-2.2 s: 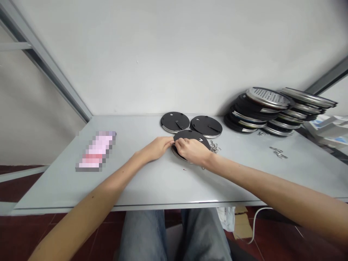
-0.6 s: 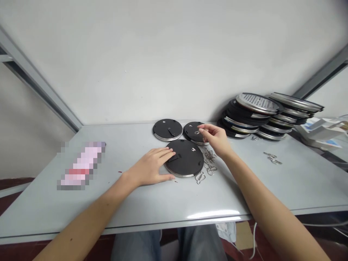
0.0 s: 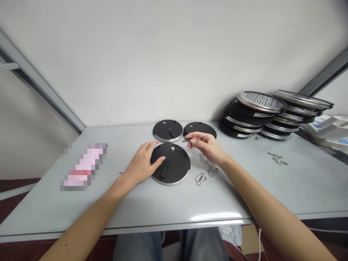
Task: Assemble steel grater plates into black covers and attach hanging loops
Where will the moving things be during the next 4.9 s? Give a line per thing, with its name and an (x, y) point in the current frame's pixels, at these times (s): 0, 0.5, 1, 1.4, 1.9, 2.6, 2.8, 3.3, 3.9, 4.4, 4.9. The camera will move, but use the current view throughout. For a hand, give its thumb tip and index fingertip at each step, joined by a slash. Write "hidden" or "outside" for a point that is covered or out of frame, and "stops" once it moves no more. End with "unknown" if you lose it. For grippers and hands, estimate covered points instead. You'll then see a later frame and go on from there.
round black cover with steel plate: (170, 163) (171, 163) (170, 163) (170, 163) (170, 163) (170, 162) (170, 158) (163, 145) (161, 142) (168, 149) (167, 156)
metal wire hanging loop: (186, 141) (184, 151) (175, 151) (172, 153) (171, 158) (182, 143) (185, 141) (188, 135) (184, 140) (193, 132) (191, 134)
left hand: (162, 157)/(161, 144) (169, 158)/(171, 149) (170, 157)/(170, 158) (167, 153)/(168, 158) (168, 157)/(169, 159) (164, 187)/(167, 152) (165, 181)/(165, 150) (144, 138)/(155, 149) (143, 135)/(148, 140) (155, 153)/(158, 144) (167, 175)/(166, 159)
right hand: (191, 141)/(186, 138) (192, 148)/(179, 139) (190, 149)/(174, 141) (188, 141)/(185, 128) (175, 159)/(170, 157) (185, 141)/(181, 148) (186, 140)/(183, 147) (193, 134)/(188, 141) (187, 138)/(183, 145) (195, 131)/(192, 137) (192, 134)/(188, 138)

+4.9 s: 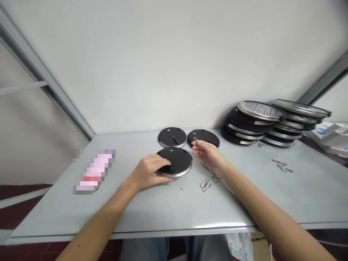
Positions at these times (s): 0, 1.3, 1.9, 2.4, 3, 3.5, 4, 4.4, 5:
round black cover with steel plate: (173, 162) (161, 163) stops
metal wire hanging loop: (195, 141) (184, 151) (180, 157) (174, 162) (173, 156) (177, 163) (177, 163) (177, 163) (176, 166)
left hand: (173, 181)/(172, 165) (168, 179)/(165, 158) (165, 156)/(166, 153) (169, 161)/(171, 162) (168, 162)/(171, 163) (172, 166)/(174, 167) (170, 162)/(173, 161) (169, 162)/(174, 162) (172, 166)/(175, 167)
right hand: (196, 141)/(193, 144) (186, 155)/(184, 151) (182, 159)/(178, 155) (176, 165)/(174, 163) (186, 155)/(181, 147) (181, 160)/(177, 162) (181, 157)/(176, 160) (179, 163)/(173, 168) (179, 168)/(175, 174)

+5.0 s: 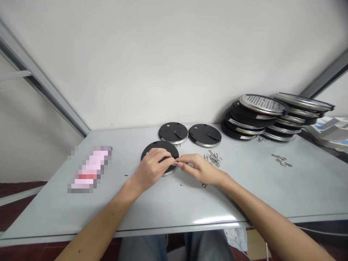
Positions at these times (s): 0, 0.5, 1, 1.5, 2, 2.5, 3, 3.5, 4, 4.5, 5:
round black cover with steel plate: (160, 158) (160, 158) (160, 158) (160, 158) (160, 158) (160, 158) (160, 158) (161, 158) (167, 163) stops
metal wire hanging loop: (176, 162) (176, 163) (176, 163) (176, 164) (176, 162) (178, 158) (176, 162) (182, 154) stops
left hand: (171, 162)/(175, 163) (171, 164)/(177, 166) (171, 166)/(177, 167) (171, 166)/(178, 168) (173, 167)/(178, 165) (168, 163)/(173, 156) (168, 161)/(172, 156) (167, 160)/(165, 146) (173, 177)/(170, 153) (166, 161)/(159, 145) (168, 160)/(160, 147)
right hand: (179, 165)/(175, 170) (178, 164)/(177, 172) (177, 164)/(175, 173) (177, 164)/(173, 171) (177, 163)/(182, 175) (181, 160)/(179, 166) (182, 165)/(179, 168) (185, 156)/(184, 160) (184, 155)/(186, 160) (185, 156)/(188, 161) (186, 155)/(190, 161)

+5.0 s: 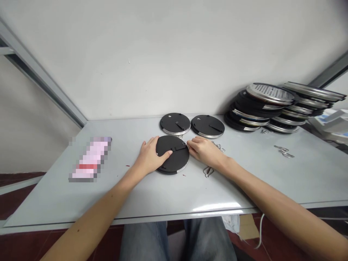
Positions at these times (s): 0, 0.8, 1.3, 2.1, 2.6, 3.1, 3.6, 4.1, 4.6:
round black cover with steel plate: (170, 154) (170, 154) (170, 154) (170, 154) (164, 152) stops
metal wire hanging loop: (186, 144) (186, 145) (187, 145) (187, 145) (188, 142) (182, 152) (184, 159) (183, 153) (181, 156)
left hand: (170, 151)/(161, 138) (170, 150)/(162, 140) (171, 149)/(161, 137) (170, 149)/(160, 136) (162, 142)/(161, 134) (179, 154)/(182, 150) (180, 159)/(183, 161) (181, 156)/(181, 154) (178, 153)/(182, 156)
right hand: (189, 146)/(192, 152) (191, 147)/(193, 153) (189, 148)/(192, 152) (189, 148)/(193, 155) (194, 145)/(193, 152) (186, 155)/(181, 156) (187, 156)/(189, 171) (186, 156)/(184, 160) (184, 160)/(180, 160)

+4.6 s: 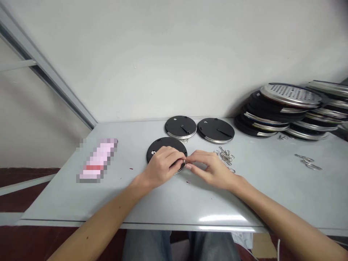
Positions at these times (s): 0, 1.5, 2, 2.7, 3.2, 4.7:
metal wire hanging loop: (185, 162) (181, 156) (192, 141) (195, 139) (196, 140) (192, 145)
left hand: (181, 159)/(185, 162) (177, 155)/(181, 155) (172, 151)/(167, 136) (173, 171)/(174, 141) (169, 165)/(172, 141) (172, 170)/(171, 148)
right hand: (187, 166)/(184, 165) (181, 157)/(185, 166) (195, 141)/(189, 147) (196, 138)/(190, 145) (197, 139)/(190, 142) (193, 144)/(194, 151)

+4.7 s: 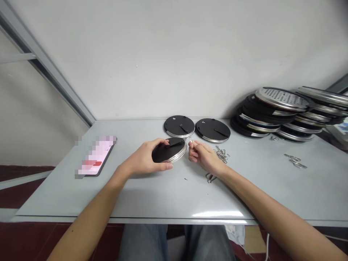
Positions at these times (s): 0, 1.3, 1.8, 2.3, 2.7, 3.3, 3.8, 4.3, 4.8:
metal wire hanging loop: (191, 144) (180, 150) stops
left hand: (171, 166)/(171, 146) (177, 151)/(179, 154) (177, 151)/(177, 157) stops
right hand: (191, 142)/(192, 149) (186, 153)/(179, 155) (181, 157)/(176, 153) (182, 159)/(180, 159) stops

